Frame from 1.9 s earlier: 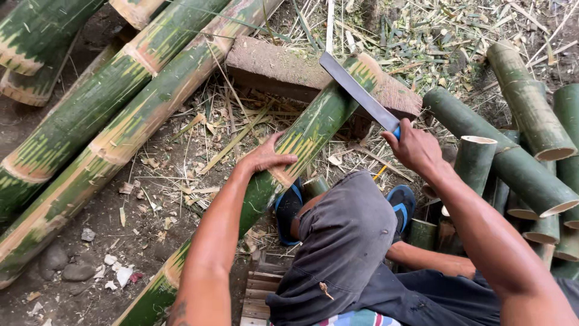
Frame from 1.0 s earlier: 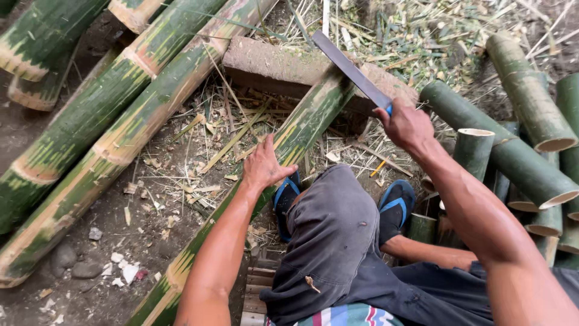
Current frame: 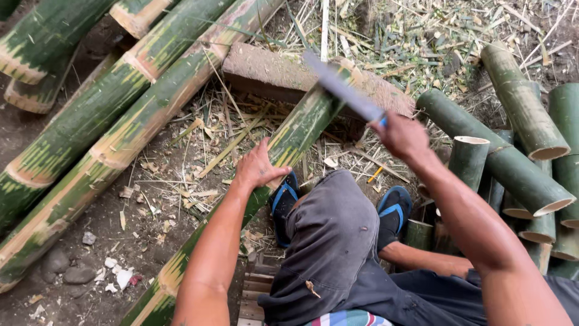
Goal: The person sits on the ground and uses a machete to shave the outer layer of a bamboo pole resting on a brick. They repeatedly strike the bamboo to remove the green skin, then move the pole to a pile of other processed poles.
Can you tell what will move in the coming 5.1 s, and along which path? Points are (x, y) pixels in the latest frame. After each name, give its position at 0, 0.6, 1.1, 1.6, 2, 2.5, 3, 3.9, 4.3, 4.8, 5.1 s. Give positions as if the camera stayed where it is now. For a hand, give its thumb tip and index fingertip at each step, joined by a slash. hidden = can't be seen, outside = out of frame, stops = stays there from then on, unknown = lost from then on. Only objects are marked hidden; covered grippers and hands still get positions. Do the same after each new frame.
machete with blue handle: (351, 95) (377, 74) (362, 91) (363, 72) (409, 45) (358, 107) (357, 83) (352, 96) (376, 75) (328, 134) (376, 69)
long partly shaved bamboo pole: (255, 195) (252, 196) (246, 188) (246, 184) (249, 190) (262, 195) (257, 190) (258, 193) (257, 198) stops
right hand: (372, 124)/(389, 124) (382, 112)/(394, 114) (377, 118)/(396, 115) (380, 115)/(394, 115) (409, 88)/(425, 100) (381, 139)/(401, 132) (367, 121)/(387, 121) (374, 127)/(391, 126) (385, 112)/(400, 117) (368, 145)/(387, 138) (389, 104)/(402, 111)

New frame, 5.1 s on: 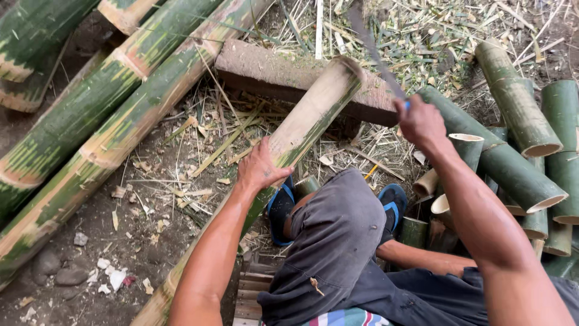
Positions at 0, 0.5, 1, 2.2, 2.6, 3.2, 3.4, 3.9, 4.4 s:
machete with blue handle: (380, 63) (331, 127) (363, 102) (369, 84) (349, 89) (333, 129) (354, 93) (327, 131) (407, 61)
long partly shaved bamboo pole: (253, 194) (250, 191) (265, 192) (259, 190) (261, 190) (260, 192) (259, 191) (257, 188) (254, 195)
left hand: (290, 170)/(264, 134) (294, 169)/(264, 132) (289, 149)/(276, 139) (292, 165)/(269, 136) (293, 160)/(268, 129) (301, 167)/(269, 134) (299, 167)/(269, 133) (300, 168)/(268, 132) (302, 172)/(268, 135)
right hand: (392, 100)/(405, 107) (373, 137)/(392, 129) (382, 137)/(402, 133) (385, 111)/(399, 114) (379, 118)/(395, 116) (378, 132)/(388, 127) (384, 119)/(401, 118) (370, 140)/(391, 134) (406, 97)/(418, 111)

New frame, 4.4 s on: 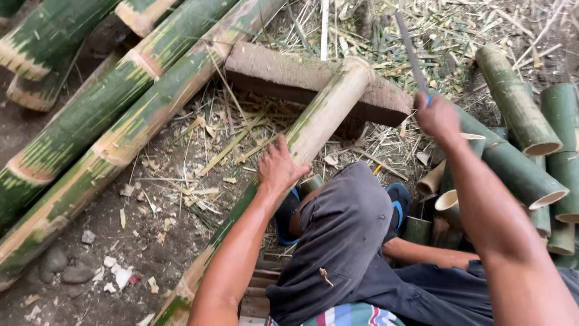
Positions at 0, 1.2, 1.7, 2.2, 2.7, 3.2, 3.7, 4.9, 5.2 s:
machete with blue handle: (413, 62) (357, 114) stops
long partly shaved bamboo pole: (262, 188) (200, 180) (254, 104) (253, 81) (196, 25) outside outside outside outside
left hand: (310, 167)/(277, 131) (213, 223)/(184, 188) (252, 164)/(227, 124) (228, 217)/(203, 187) (201, 117)/(188, 95) (175, 72)/(150, 39) (167, 70)/(145, 23) (363, 52)/(361, 28) (455, 79)/(443, 67)
right hand: (413, 96)/(424, 110) (276, 120)/(277, 123) (274, 134)/(273, 134) (266, 128)/(265, 130) (239, 89)/(240, 92) (230, 11)/(251, 10) (233, 63)/(246, 22) (394, 46)/(399, 44) (461, 58)/(463, 55)

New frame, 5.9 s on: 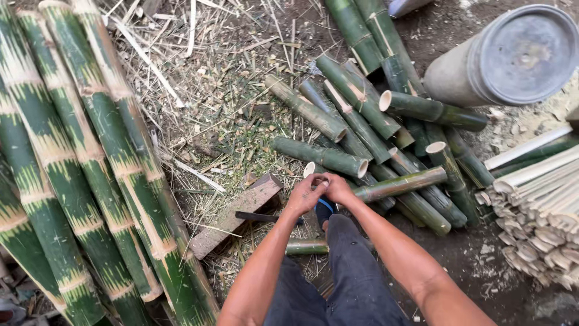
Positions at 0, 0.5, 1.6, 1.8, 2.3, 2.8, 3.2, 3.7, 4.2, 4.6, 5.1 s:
machete with blue handle: (262, 217) (262, 217) (262, 217) (262, 217) (262, 217) (262, 217) (262, 217) (262, 217) (262, 217) (262, 217) (302, 229)
long green bamboo pole: (353, 32) (353, 32) (353, 32) (353, 32) (353, 32) (307, 8) (242, 4) (269, 108) (296, 175) (275, 195) (241, 215)
left hand: (326, 184)/(321, 174) (316, 190)/(312, 182) (332, 144)/(326, 138) (325, 130)/(321, 126) (316, 110)/(314, 109) (314, 101)/(307, 96) (261, 103)/(279, 110) (259, 199)/(278, 197) (282, 250)/(294, 237) (260, 261)/(272, 248) (238, 291)/(248, 262)
right hand: (319, 184)/(318, 176) (324, 178)/(323, 179) (334, 132)/(332, 141) (325, 123)/(323, 125) (349, 86)/(360, 89) (344, 101)/(347, 108) (269, 135)/(266, 133) (285, 169)/(294, 159) (291, 224)/(300, 204) (296, 219)/(295, 215) (304, 231)/(306, 225)

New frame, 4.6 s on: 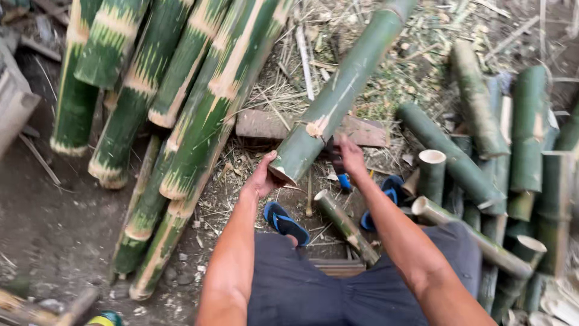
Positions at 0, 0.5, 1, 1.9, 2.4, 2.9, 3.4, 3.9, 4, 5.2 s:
machete with blue handle: (338, 167) (330, 158) (330, 137) (268, 89) (241, 116) (256, 93) (280, 62) (278, 60) (232, 113) (196, 160)
long green bamboo pole: (353, 77) (272, 70) (237, 83) (214, 75) (203, 75) (202, 71) (200, 72) (199, 75) (201, 70) (209, 73)
left hand: (274, 151)/(288, 156) (238, 155)/(258, 146) (238, 143)/(227, 139) (215, 161)/(217, 155) (213, 157)/(219, 153) (211, 159)/(220, 153) (212, 160)/(221, 155) (210, 159)/(218, 153) (211, 158)/(219, 151) (228, 154)/(232, 156)
right hand: (340, 135)/(334, 138) (327, 166)/(330, 164) (315, 130)/(322, 133) (287, 112)/(287, 114) (264, 129)/(267, 125) (276, 113)/(278, 110) (283, 92)/(288, 93) (281, 87)/(284, 91) (262, 127)/(266, 125) (236, 167)/(238, 165)

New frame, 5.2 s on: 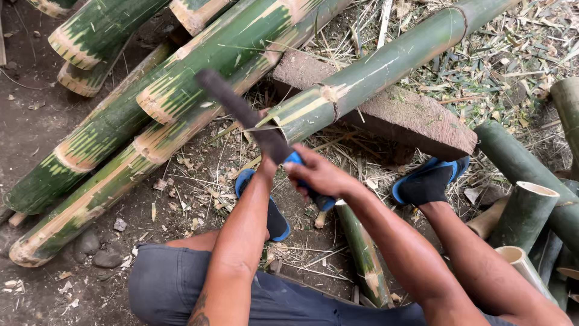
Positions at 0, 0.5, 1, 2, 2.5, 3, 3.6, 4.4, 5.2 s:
machete with blue handle: (262, 136) (346, 93) (391, 73) (423, 67) (381, 72) (335, 139) (368, 123) (388, 120) (384, 123)
long green bamboo pole: (394, 62) (394, 60) (394, 60) (395, 57) (400, 60) (401, 64) (406, 67) (418, 72) (413, 71)
left hand: (278, 115)/(280, 117) (270, 112)/(276, 110) (261, 112)/(273, 111) (275, 117)/(278, 113) (271, 116)/(282, 116) (294, 130)/(302, 115) (294, 127)/(301, 111) (310, 132)/(322, 112) (315, 132)/(322, 118)
right hand: (297, 162)/(298, 158) (367, 117)/(365, 116) (381, 102)/(382, 109) (402, 86)/(408, 88) (383, 127)/(395, 112) (370, 168)/(388, 165) (383, 164)/(400, 164) (408, 157)/(427, 157) (405, 168)/(416, 169)

